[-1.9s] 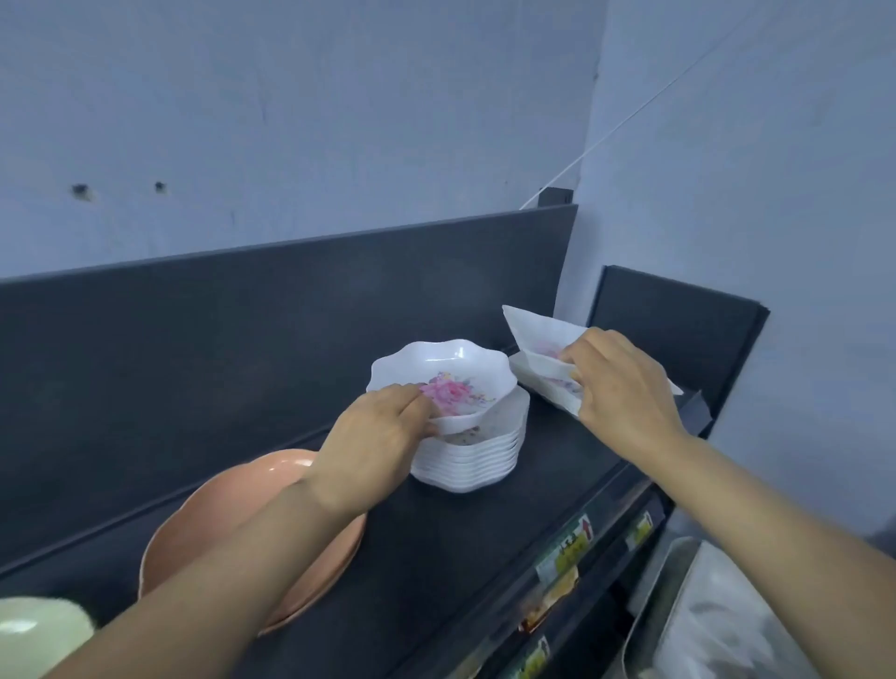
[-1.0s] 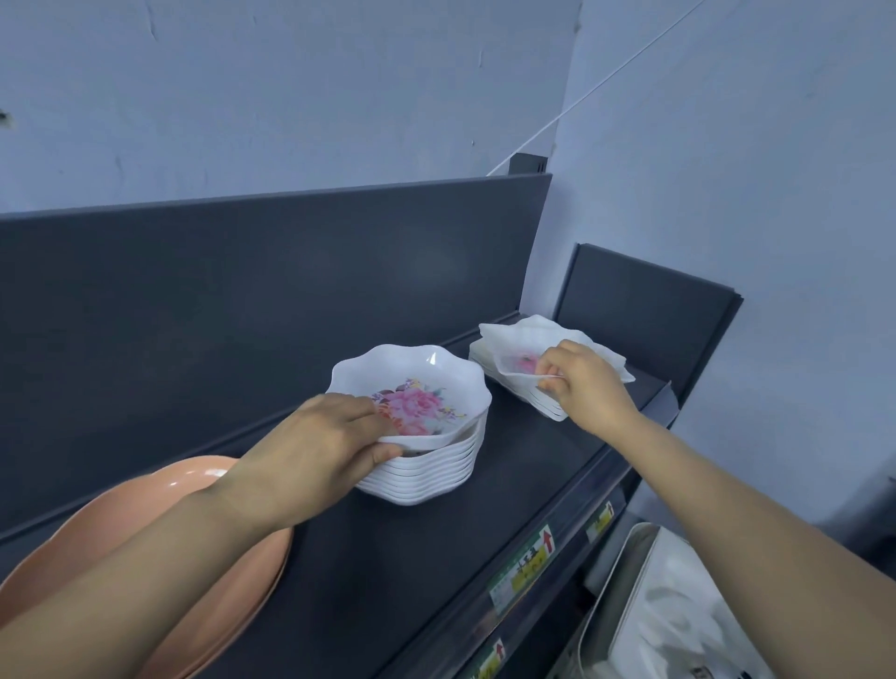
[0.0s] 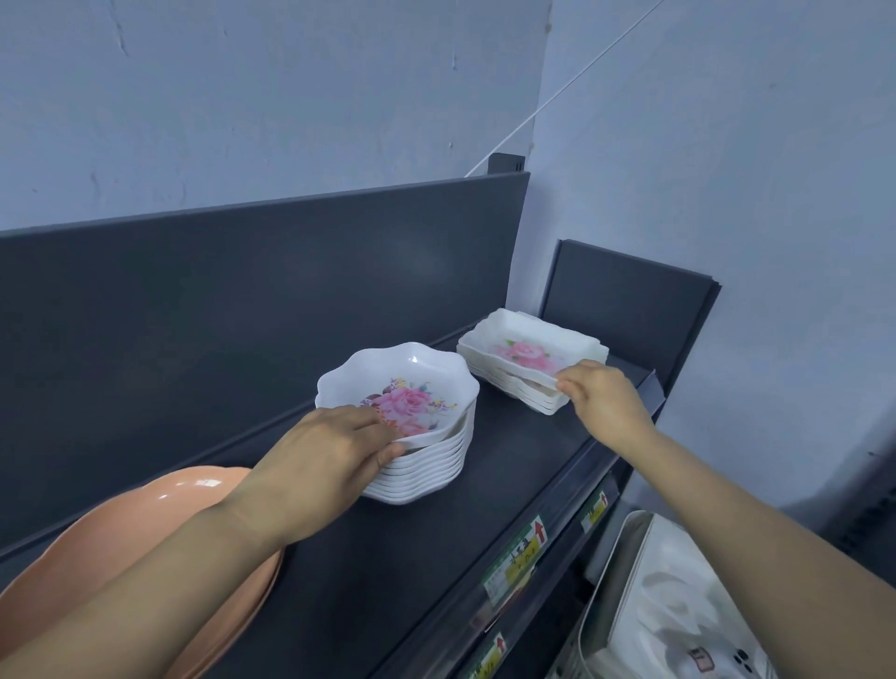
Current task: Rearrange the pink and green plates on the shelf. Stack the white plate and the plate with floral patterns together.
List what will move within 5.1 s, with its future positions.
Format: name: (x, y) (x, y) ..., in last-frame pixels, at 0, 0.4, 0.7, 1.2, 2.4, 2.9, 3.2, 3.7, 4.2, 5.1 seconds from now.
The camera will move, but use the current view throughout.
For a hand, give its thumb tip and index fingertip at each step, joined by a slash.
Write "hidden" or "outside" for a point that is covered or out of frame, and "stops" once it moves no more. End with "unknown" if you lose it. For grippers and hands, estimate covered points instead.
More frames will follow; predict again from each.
white scalloped dish with pink flower: (398, 396) (397, 395) (397, 397) (367, 424) stops
white square plate with pink flower: (532, 350) (533, 354) (533, 353) (531, 368) stops
left hand: (403, 440)/(391, 454) (406, 447)/(400, 457) (422, 456)/(427, 441) (173, 533)/(196, 477) unknown
right hand: (564, 380)/(561, 394) (543, 381)/(552, 406) (537, 380)/(537, 389) (307, 367)/(283, 339) unknown

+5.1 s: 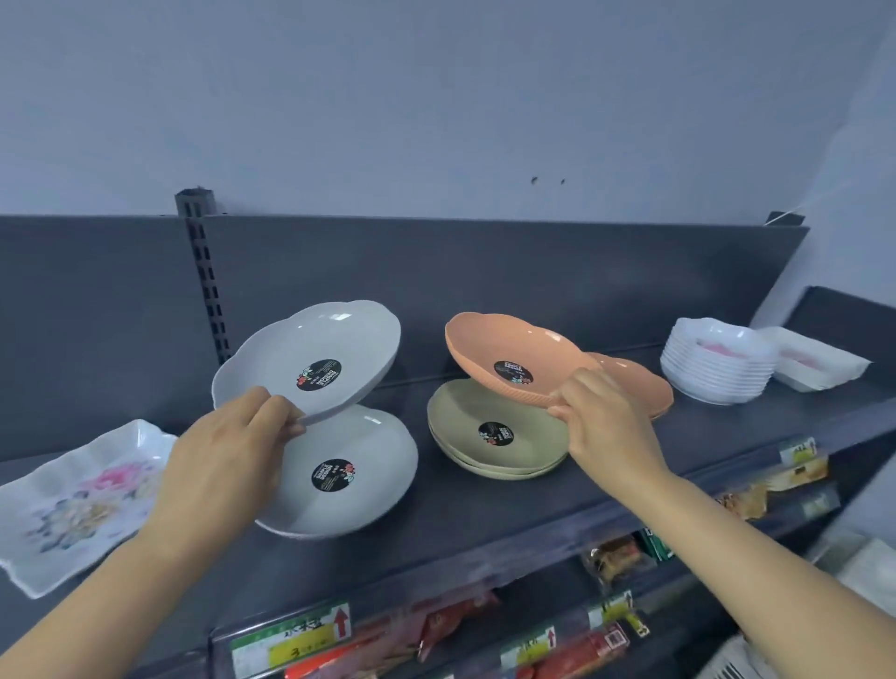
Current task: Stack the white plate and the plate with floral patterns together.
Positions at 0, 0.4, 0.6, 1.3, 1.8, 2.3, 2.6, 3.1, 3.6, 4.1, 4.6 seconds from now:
pink scalloped plate: (521, 360) (609, 356) (613, 363) (603, 382) stops
pale gray scalloped plate: (309, 361) (426, 364) (449, 368) (460, 384) (340, 436) (325, 461) (324, 458) (334, 443) stops
left hand: (279, 426)/(279, 428) (427, 415)/(419, 423) (462, 421)/(454, 425) (466, 437)/(468, 440) (301, 488)/(273, 463) (259, 488)/(228, 478) (258, 493)/(246, 475) (262, 479)/(232, 482) outside outside outside
right hand: (559, 404)/(563, 412) (652, 392)/(653, 396) (653, 388)/(654, 396) (571, 398)/(553, 345) (441, 445)/(429, 459) (391, 483)/(396, 495) (423, 456)/(407, 436) (465, 459)/(454, 449) (260, 466)/(231, 436) outside (14, 544)/outside

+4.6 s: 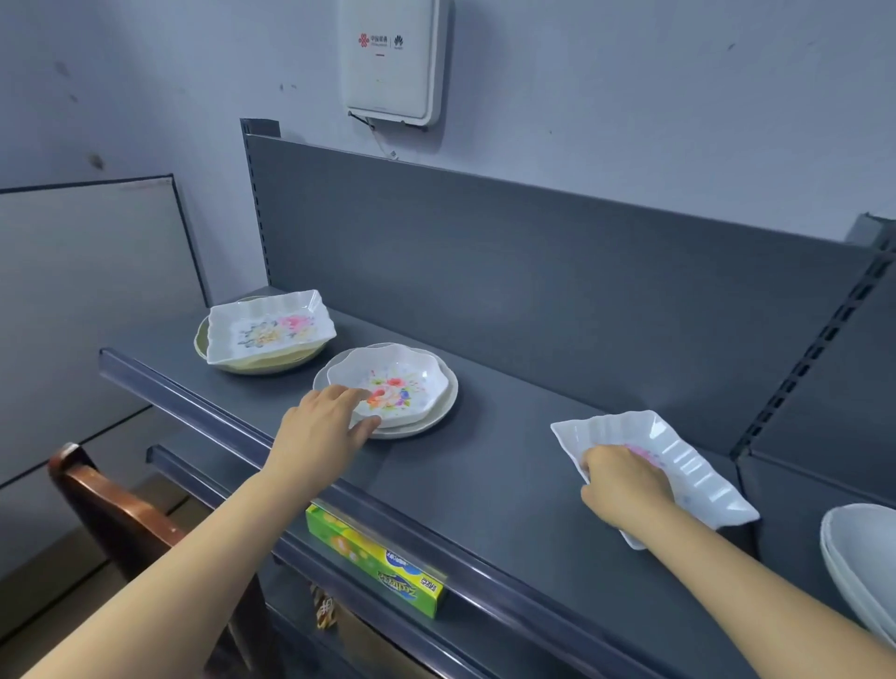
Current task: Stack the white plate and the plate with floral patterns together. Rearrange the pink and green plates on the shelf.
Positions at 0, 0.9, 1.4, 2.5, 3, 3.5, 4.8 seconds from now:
white square plate with pink and yellow flowers: (652, 473) (452, 387) (255, 366) (238, 370) (374, 345) (654, 368) hidden
white scalloped dish with multicolored flowers: (388, 385) (388, 385) (388, 385) (406, 377) (573, 376) outside hidden
left hand: (376, 409)/(368, 385) (411, 391)/(423, 391) (236, 389)/(226, 367) (216, 390)/(205, 368) (356, 362)/(352, 338) (650, 387)/(641, 353) outside
right hand: (603, 482)/(602, 488) (513, 423)/(471, 429) (443, 384)/(456, 381) (463, 380)/(455, 372) (643, 398)/(627, 388) outside unknown

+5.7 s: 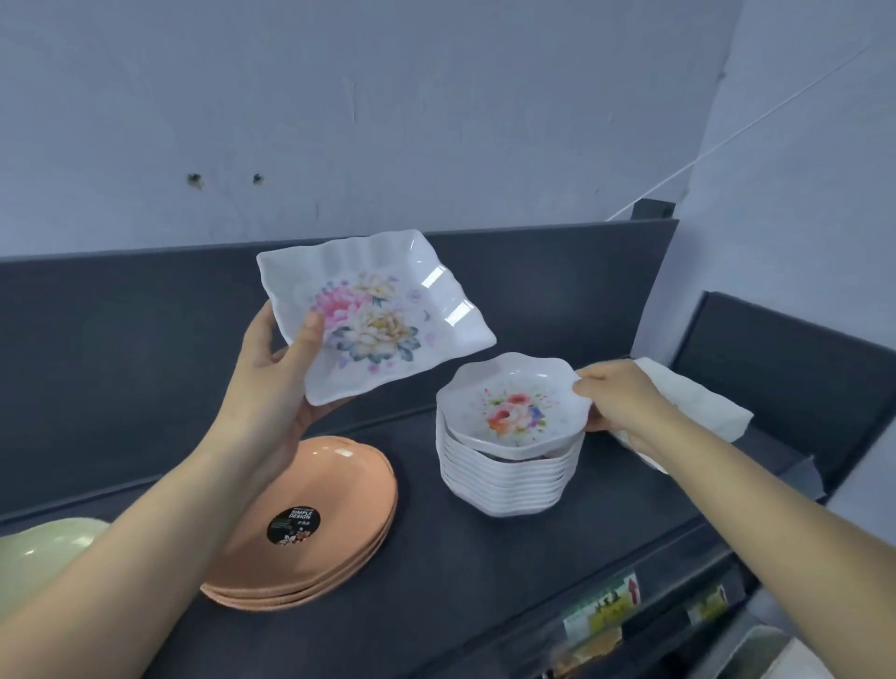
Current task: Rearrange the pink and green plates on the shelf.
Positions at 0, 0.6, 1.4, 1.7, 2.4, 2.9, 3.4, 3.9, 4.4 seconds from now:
white square plate with pink and yellow flowers: (371, 316) (477, 323) (729, 358) (712, 381) (717, 396) (717, 396) hidden hidden hidden
left hand: (322, 310)/(324, 285) (426, 315)/(421, 290) (586, 375)/(572, 355) (603, 425)/(590, 393) (597, 425)/(596, 407) (392, 416)/(394, 392) outside unknown
right hand: (583, 393)/(570, 396) (571, 381)/(575, 351) (772, 388)/(751, 389) (752, 395)/(738, 400) (739, 387)/(731, 381) (529, 326)/(519, 314) (65, 454)/(49, 398) outside unknown

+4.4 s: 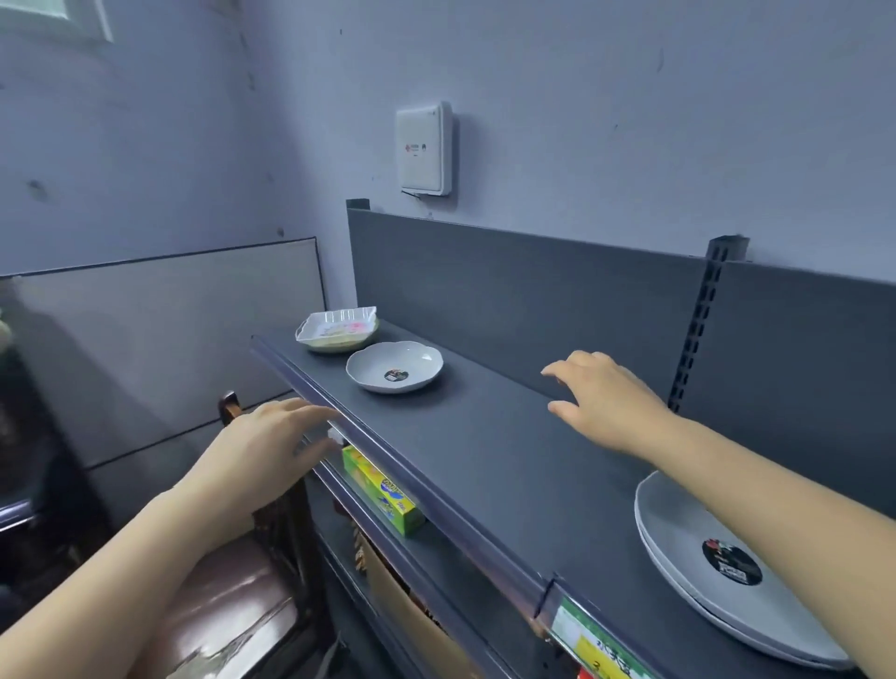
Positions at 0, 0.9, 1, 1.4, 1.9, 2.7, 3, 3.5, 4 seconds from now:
pale gray scalloped plate: (395, 367) (395, 367) (397, 369) (408, 363) (430, 345) (514, 375) (644, 448) (746, 548) (740, 543)
white square plate with pink and yellow flowers: (337, 326) (337, 326) (337, 326) (337, 320) (338, 321) (391, 298) (462, 325) (555, 382) (680, 417)
left hand: (338, 437)/(347, 409) (304, 350)/(309, 332) (309, 342)/(314, 324) (330, 339)/(335, 324) (328, 338)/(335, 337) (364, 317)/(368, 319) (427, 353)/(428, 352) (514, 408)/(512, 410) (621, 436)/(631, 442)
right hand: (548, 391)/(541, 361) (415, 379)/(405, 362) (416, 379)/(402, 365) (431, 374)/(427, 381) (446, 362)/(445, 361) (539, 428)/(527, 426) (677, 549)/(665, 549) (804, 644)/(780, 637) (812, 485)/(785, 488)

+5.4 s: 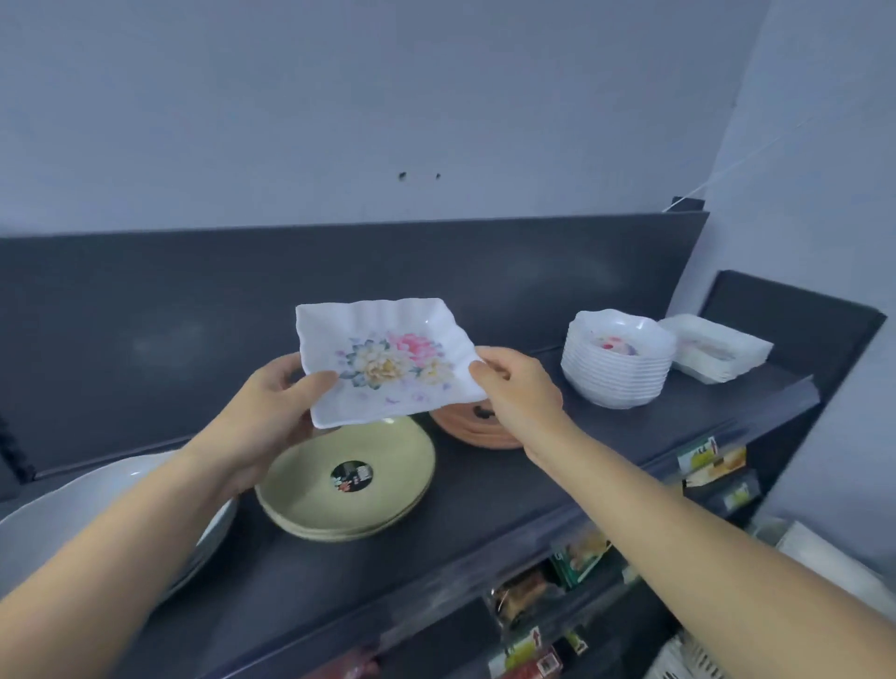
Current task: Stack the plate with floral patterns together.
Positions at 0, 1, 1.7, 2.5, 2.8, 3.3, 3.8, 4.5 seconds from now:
white square plate with pink and yellow flowers: (385, 361) (708, 284) (722, 326) (749, 326) (749, 326) hidden hidden hidden
left hand: (336, 374)/(358, 367) (658, 297)/(654, 301) (669, 342)/(660, 348) (625, 337)/(617, 339) (518, 353)/(488, 353) outside unknown
right hand: (478, 362)/(468, 358) (734, 328)/(719, 331) (768, 364)/(733, 356) (710, 306)/(673, 293) (622, 290)/(587, 286) (339, 380)/(289, 380) outside outside

